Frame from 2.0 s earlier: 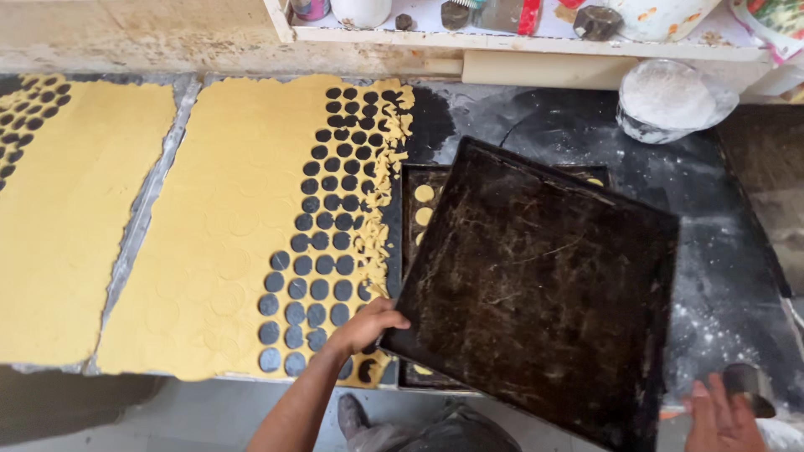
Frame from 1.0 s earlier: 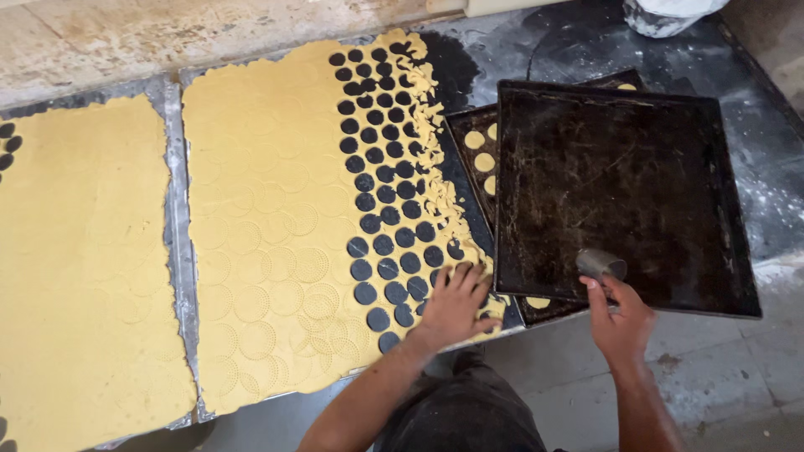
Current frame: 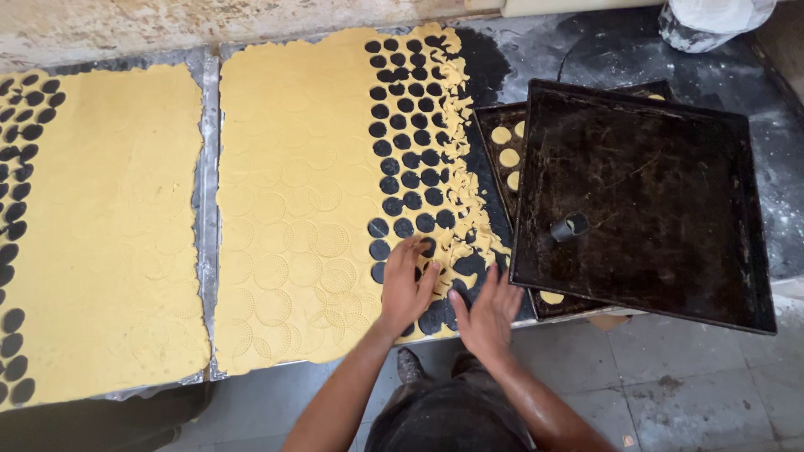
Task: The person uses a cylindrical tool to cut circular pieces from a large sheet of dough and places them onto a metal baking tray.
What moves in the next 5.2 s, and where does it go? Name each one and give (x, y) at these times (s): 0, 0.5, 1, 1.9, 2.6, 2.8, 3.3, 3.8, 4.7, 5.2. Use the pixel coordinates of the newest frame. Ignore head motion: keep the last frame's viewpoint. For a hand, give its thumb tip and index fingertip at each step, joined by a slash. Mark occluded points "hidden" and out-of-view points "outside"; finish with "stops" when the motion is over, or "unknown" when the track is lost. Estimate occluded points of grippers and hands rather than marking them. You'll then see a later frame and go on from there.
bunch of dough scraps: (465, 220) (457, 205) (435, 199) (441, 199) (438, 142) (431, 142) (425, 104) (422, 87) stops
left hand: (437, 265)/(422, 241) (423, 261)/(417, 244) (348, 258)/(361, 248) (388, 249)/(392, 236) (424, 208)/(414, 188) (436, 216)/(425, 194) (417, 224)/(409, 210) (417, 222)/(410, 208) (422, 223)/(420, 212) (414, 220)/(411, 207)
right hand: (454, 292)/(497, 266) (450, 223)/(466, 203) (425, 268)/(423, 245) (429, 247)/(444, 221) (447, 174)/(482, 156) (441, 129)/(474, 121) (392, 191)/(432, 145) (397, 156)/(397, 120) (431, 119)/(437, 131) (422, 158)/(433, 170)

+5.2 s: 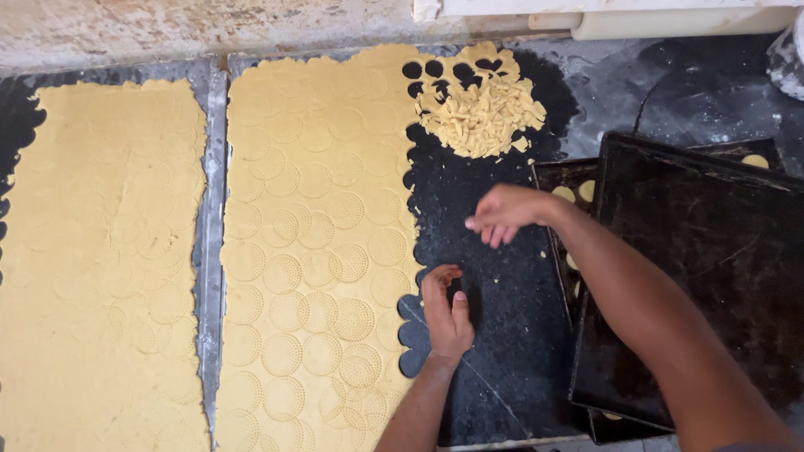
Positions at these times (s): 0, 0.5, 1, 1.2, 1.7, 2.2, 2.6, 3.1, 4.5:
large dark baking tray: (716, 289) (716, 289) (716, 289) (709, 292) (709, 306) (639, 297) (644, 302) stops
cylindrical metal cutter: (659, 338) (659, 338) (659, 338) (659, 338) (659, 338) (659, 338) (659, 338) (540, 358) (527, 391)
baking tray filled with dough rounds: (672, 289) (672, 289) (658, 281) (632, 264) (643, 276) (595, 276) (600, 289) stops
left hand: (459, 288)/(455, 269) (464, 283)/(460, 265) (563, 409)/(540, 408) (556, 398)/(535, 403) (565, 421)/(551, 420) (497, 421)/(482, 423) (486, 432)/(450, 434) (464, 400)/(443, 411) (445, 386)/(443, 368)
right hand: (471, 199)/(481, 211) (589, 366)/(601, 362) outside outside outside (769, 370)/(770, 369) (643, 398)/(650, 373) (534, 371)/(540, 356) (534, 408)/(538, 396)

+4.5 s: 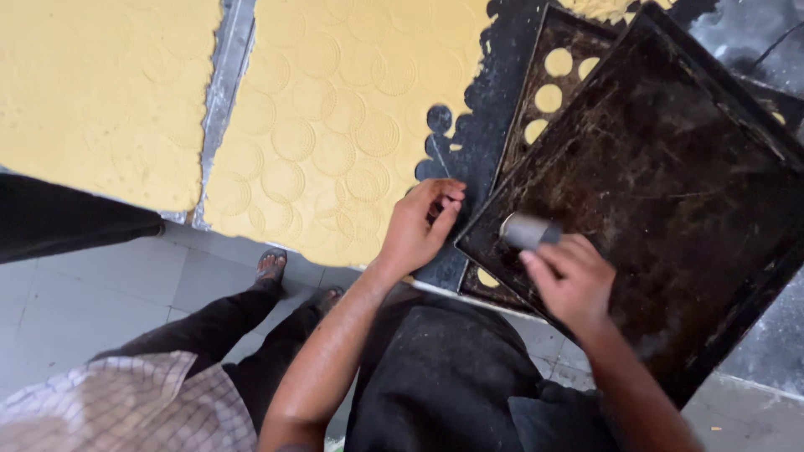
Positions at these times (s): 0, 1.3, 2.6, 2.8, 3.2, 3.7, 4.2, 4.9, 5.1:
cylindrical metal cutter: (529, 232) (450, 83) (458, 67) (464, 61) (572, 194) (577, 134) (463, 32) (603, 164) (596, 175)
small dough round: (506, 229) (489, 248) stops
small dough round: hidden (439, 97) hidden hidden (515, 223) stops
small dough round: hidden hidden hidden hidden (549, 187) hidden hidden (536, 197) (536, 197)
small dough round: hidden hidden hidden hidden hidden hidden hidden (578, 160) (558, 166)
left hand: (452, 205)/(456, 188) (446, 207)/(442, 191) (507, 223)/(519, 213) (516, 227)/(526, 205) (497, 173)/(509, 158) (541, 196)/(551, 190) (536, 193)/(545, 189) (530, 172)/(537, 140) (527, 169)/(534, 136)
right hand: (524, 252)/(531, 244) (458, 80)/(454, 87) (450, 79)/(460, 83) (470, 54)/(467, 66) (564, 211)/(576, 199) (567, 152)/(581, 142) (459, 44)/(466, 44) (596, 182)/(609, 174) (586, 187)/(599, 176)

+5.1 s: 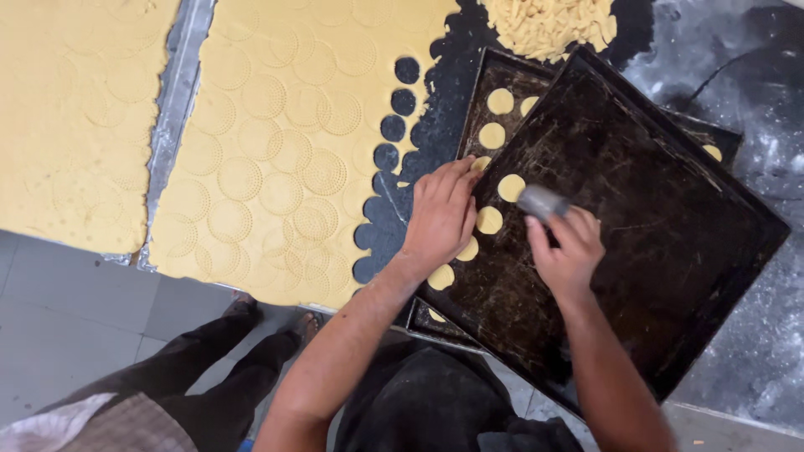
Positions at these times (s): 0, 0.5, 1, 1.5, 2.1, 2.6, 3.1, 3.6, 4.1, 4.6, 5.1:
cylindrical metal cutter: (543, 203) (428, 47) (452, 18) (558, 170) (435, 10) outside (573, 146) outside outside (618, 97) outside
small dough round: hidden hidden hidden hidden hidden hidden hidden hidden outside (600, 89) (587, 90)
left hand: (473, 199)/(478, 168) (469, 201)/(470, 155) (470, 195)/(455, 156) (472, 201)/(493, 165) (464, 202)/(485, 162) (458, 197)/(480, 161) (468, 202)/(487, 167) (466, 202)/(484, 167) (455, 198)/(476, 161) (472, 201)/(492, 166) (471, 200)/(491, 166)
right hand: (533, 216)/(545, 206) (430, 64)/(435, 64) (465, 12)/(457, 25) (558, 192)/(571, 183) (436, 30)/(442, 32) outside (563, 168)/(575, 157) (458, 6)/(464, 4) outside (606, 119)/(614, 113) (506, 19)/(511, 19)

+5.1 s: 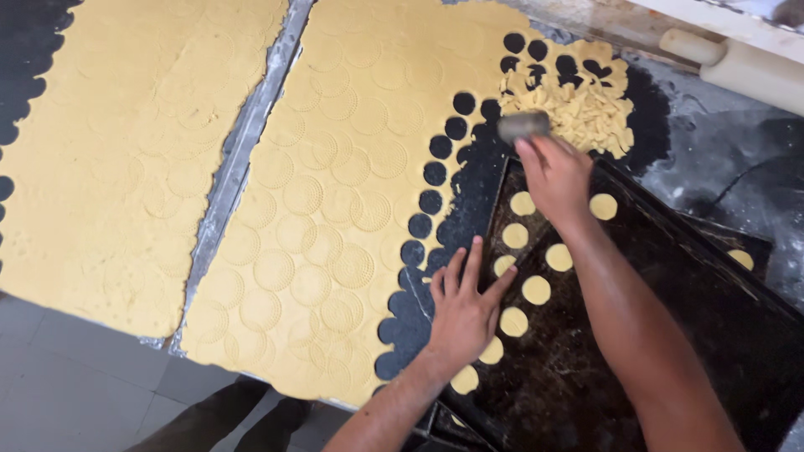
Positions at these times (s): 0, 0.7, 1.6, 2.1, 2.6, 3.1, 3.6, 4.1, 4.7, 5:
cylindrical metal cutter: (524, 126) (540, 79) (653, 313) (646, 356) (631, 345) (630, 289) (516, 67) (492, 47) (677, 186) (670, 242)
small dough round: (559, 257) (559, 257) (553, 249) (549, 244) (554, 247) (557, 250) stops
small dough round: hidden hidden hidden hidden hidden hidden hidden hidden (654, 181) (667, 229)
left hand: (494, 302)/(513, 270) (486, 294)/(502, 265) (572, 243)/(579, 218) (557, 267)/(561, 237) (559, 262)/(567, 238) (566, 269)/(575, 252) (468, 259)/(462, 221) (422, 247)/(415, 216) (502, 274)/(505, 242) (568, 260)/(579, 234)
right hand: (522, 145)/(527, 144) (555, 73)/(545, 86) (645, 331)/(658, 324) (639, 373)/(650, 364) (626, 362)/(640, 354) (622, 308)/(629, 298) (513, 82)/(514, 80) (489, 43)/(493, 51) (677, 203)/(669, 201) (660, 260)/(677, 257)

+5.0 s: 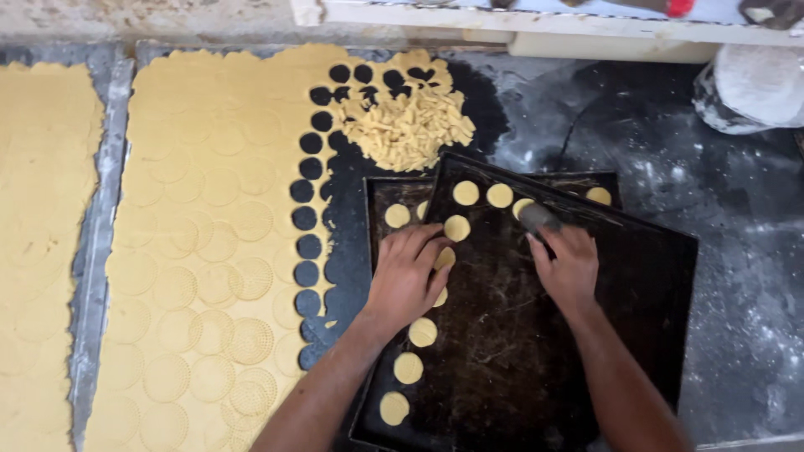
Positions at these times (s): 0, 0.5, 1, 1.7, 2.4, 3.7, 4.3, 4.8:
cylindrical metal cutter: (538, 218) (528, 191) (533, 191) (354, 108) (323, 70) (596, 217) (555, 189) (395, 401)
left hand: (447, 269)/(447, 242) (497, 212)/(503, 186) (506, 204)/(510, 186) (377, 262)/(357, 231) (270, 288)/(258, 267) (494, 329)/(494, 310) (391, 451)/(378, 437) (272, 440)/(304, 424)
right hand: (536, 237)/(548, 229) (518, 217)/(537, 195) (521, 216)/(544, 198) (363, 124)/(365, 120) (323, 68)/(330, 76) (588, 236)/(597, 224) (546, 211)/(561, 196) (404, 423)/(409, 410)

